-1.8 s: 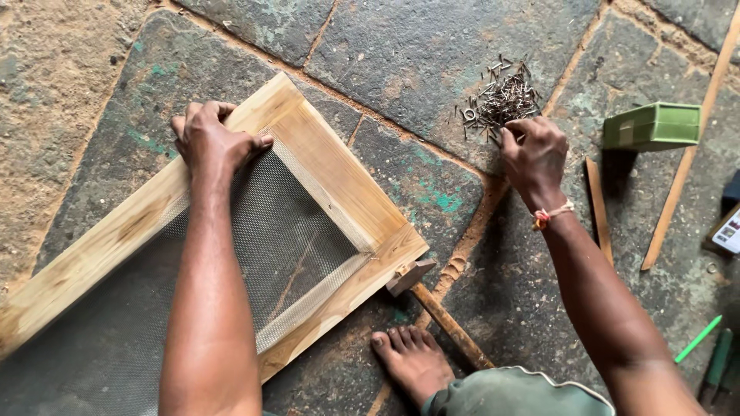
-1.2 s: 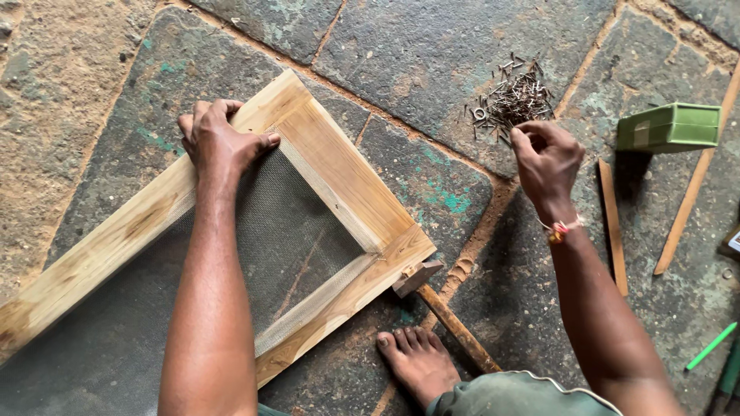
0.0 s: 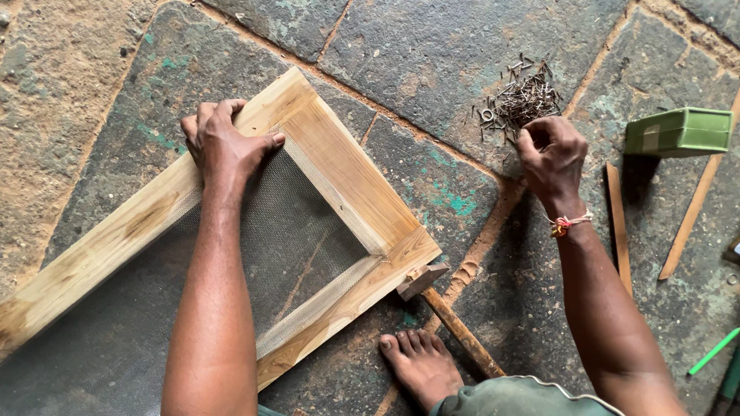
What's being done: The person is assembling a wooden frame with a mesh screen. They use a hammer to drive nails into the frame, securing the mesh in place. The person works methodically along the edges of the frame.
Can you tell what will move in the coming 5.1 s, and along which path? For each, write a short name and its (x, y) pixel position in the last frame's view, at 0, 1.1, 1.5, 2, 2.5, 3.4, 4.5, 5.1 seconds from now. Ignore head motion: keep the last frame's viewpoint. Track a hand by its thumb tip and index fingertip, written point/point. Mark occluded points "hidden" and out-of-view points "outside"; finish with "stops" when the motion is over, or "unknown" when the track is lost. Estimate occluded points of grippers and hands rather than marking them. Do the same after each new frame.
small metal nail: hidden hidden hidden hidden hidden (387, 252) (270, 135) (274, 142)
left hand: (286, 145)/(239, 108) (286, 145)/(241, 108) (286, 145)/(241, 109) (276, 139)/(236, 100) (274, 142)/(233, 107) (377, 253)/(376, 244) (265, 136)/(264, 135) (271, 141)/(266, 140)
right hand: (527, 129)/(528, 132) (529, 144)/(526, 139) (519, 141)/(514, 137) (527, 142)/(519, 144) (517, 135)/(521, 139) (394, 255)/(407, 238) (291, 191)/(273, 156) (294, 188)/(280, 160)

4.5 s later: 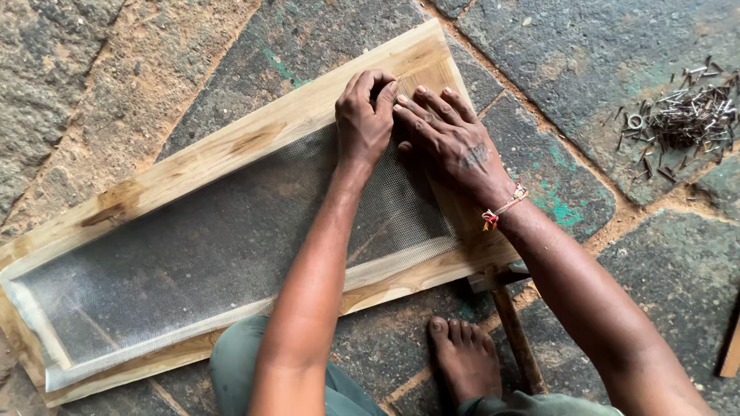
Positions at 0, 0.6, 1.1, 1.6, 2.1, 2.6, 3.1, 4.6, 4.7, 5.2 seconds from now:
wooden-handled hammer: (512, 327) (512, 327) (512, 327) (512, 327) (512, 327) (509, 323) (512, 321) (479, 123) (481, 127) (461, 121)
small metal nail: (395, 82) (398, 90) (403, 90) (402, 88) (405, 91) (403, 93) (406, 92) (401, 87) (401, 87) hidden
left hand: (391, 82)/(388, 80) (395, 88)/(391, 86) (399, 90)/(394, 89) (399, 88)/(395, 85) (401, 89)/(397, 88) (400, 93)/(396, 88) (402, 93)/(399, 88) (394, 85)/(389, 76) (386, 80)/(372, 52) (382, 81)/(364, 49)
right hand: (403, 146)/(397, 104) (407, 143)/(404, 110) (410, 144)/(411, 111) (411, 142)/(408, 110) (480, 162)/(488, 135) (503, 350)/(520, 330) (512, 350)/(522, 336) (493, 158)/(491, 127) (493, 161)/(492, 131) (475, 154)/(471, 121)

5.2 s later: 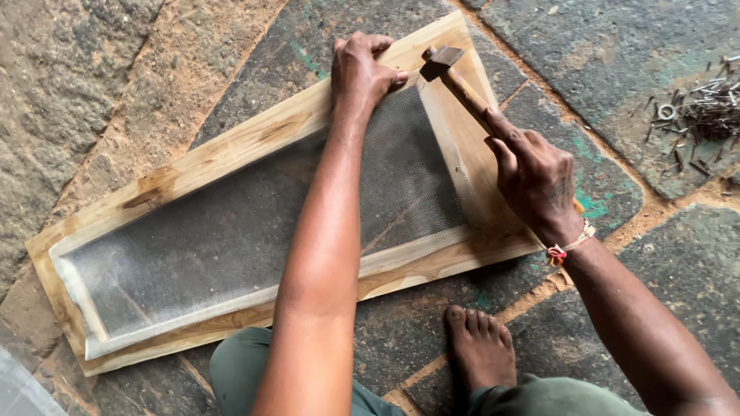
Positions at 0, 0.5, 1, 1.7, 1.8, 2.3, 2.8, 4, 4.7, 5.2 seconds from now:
wooden frame with mesh screen: (283, 208) (253, 220) (253, 220) (253, 220) (253, 220) (253, 220) (253, 220) (256, 220) (218, 226) (292, 198)
wooden-handled hammer: (480, 111) (452, 105) (471, 97) (504, 90) (503, 81) (497, 67) (492, 57) (549, 276) stops
left hand: (405, 76)/(388, 47) (398, 72)/(380, 47) (400, 69)/(385, 45) (402, 72)/(386, 45) (402, 70)/(386, 45) (401, 72)/(385, 47) (401, 69)/(383, 47) (415, 283)/(422, 263) (408, 253)/(413, 230) (400, 255)/(405, 231)
right hand: (493, 142)/(489, 110) (471, 146)/(468, 120) (493, 125)/(488, 98) (503, 91)/(529, 78) (502, 84)/(532, 75) (487, 70)/(524, 60) (497, 81)/(525, 72) (506, 262)/(508, 232) (454, 246)/(434, 210) (600, 198)/(619, 183)

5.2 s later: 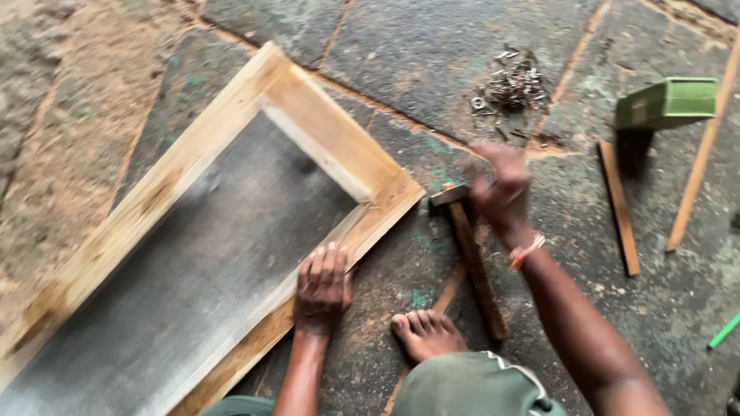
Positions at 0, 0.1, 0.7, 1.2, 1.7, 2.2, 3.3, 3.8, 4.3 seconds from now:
small metal nail: hidden hidden (537, 102) (529, 104) (440, 175) (336, 258) (323, 238) stops
left hand: (346, 273)/(341, 248) (345, 272)/(341, 248) (346, 272)/(339, 246) (349, 265)/(341, 240) (353, 266)/(344, 243) (331, 263)/(327, 257) (321, 240)/(316, 240) stops
right hand: (470, 163)/(475, 147) (521, 132)/(520, 125) (547, 105)/(551, 97) (539, 98)/(542, 98) (406, 236)/(404, 222) (344, 262)/(349, 250) (345, 254)/(332, 232) (342, 254)/(332, 231) unknown

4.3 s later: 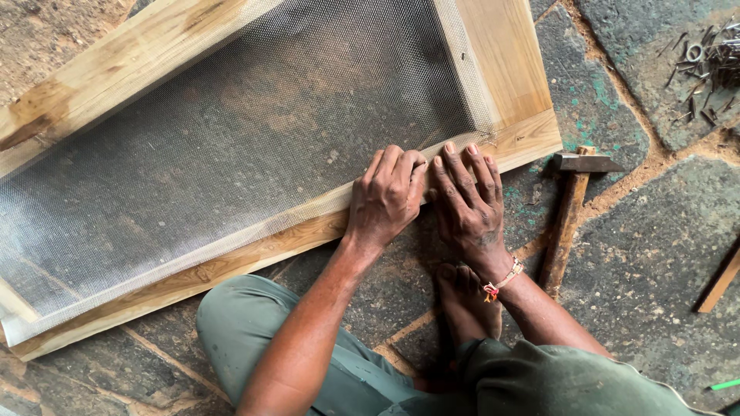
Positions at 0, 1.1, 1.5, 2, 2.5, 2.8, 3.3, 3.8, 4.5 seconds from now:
wooden-handled hammer: (567, 223) (587, 218) (500, 214) (483, 208) (517, 220) (524, 217) (508, 213) (491, 204) (478, 213)
left hand: (423, 165)/(417, 165) (420, 163)/(419, 164) (418, 161)/(419, 165) (422, 166)/(419, 164) (399, 179)/(402, 157) (401, 184)/(401, 160) (402, 186)/(403, 166) (405, 188)/(402, 165) (399, 186)/(397, 168)

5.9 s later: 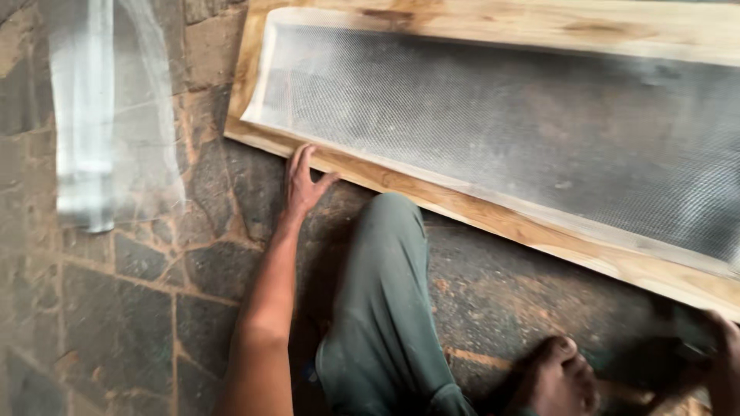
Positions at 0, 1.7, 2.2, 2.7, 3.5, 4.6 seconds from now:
wooden frame with mesh screen: (497, 133) (732, 130) outside stops
small metal nail: hidden hidden hidden outside (640, 217) (634, 222)
right hand: (622, 317)/(670, 308) outside outside outside (655, 258)/(700, 234) (632, 248)/(674, 226)

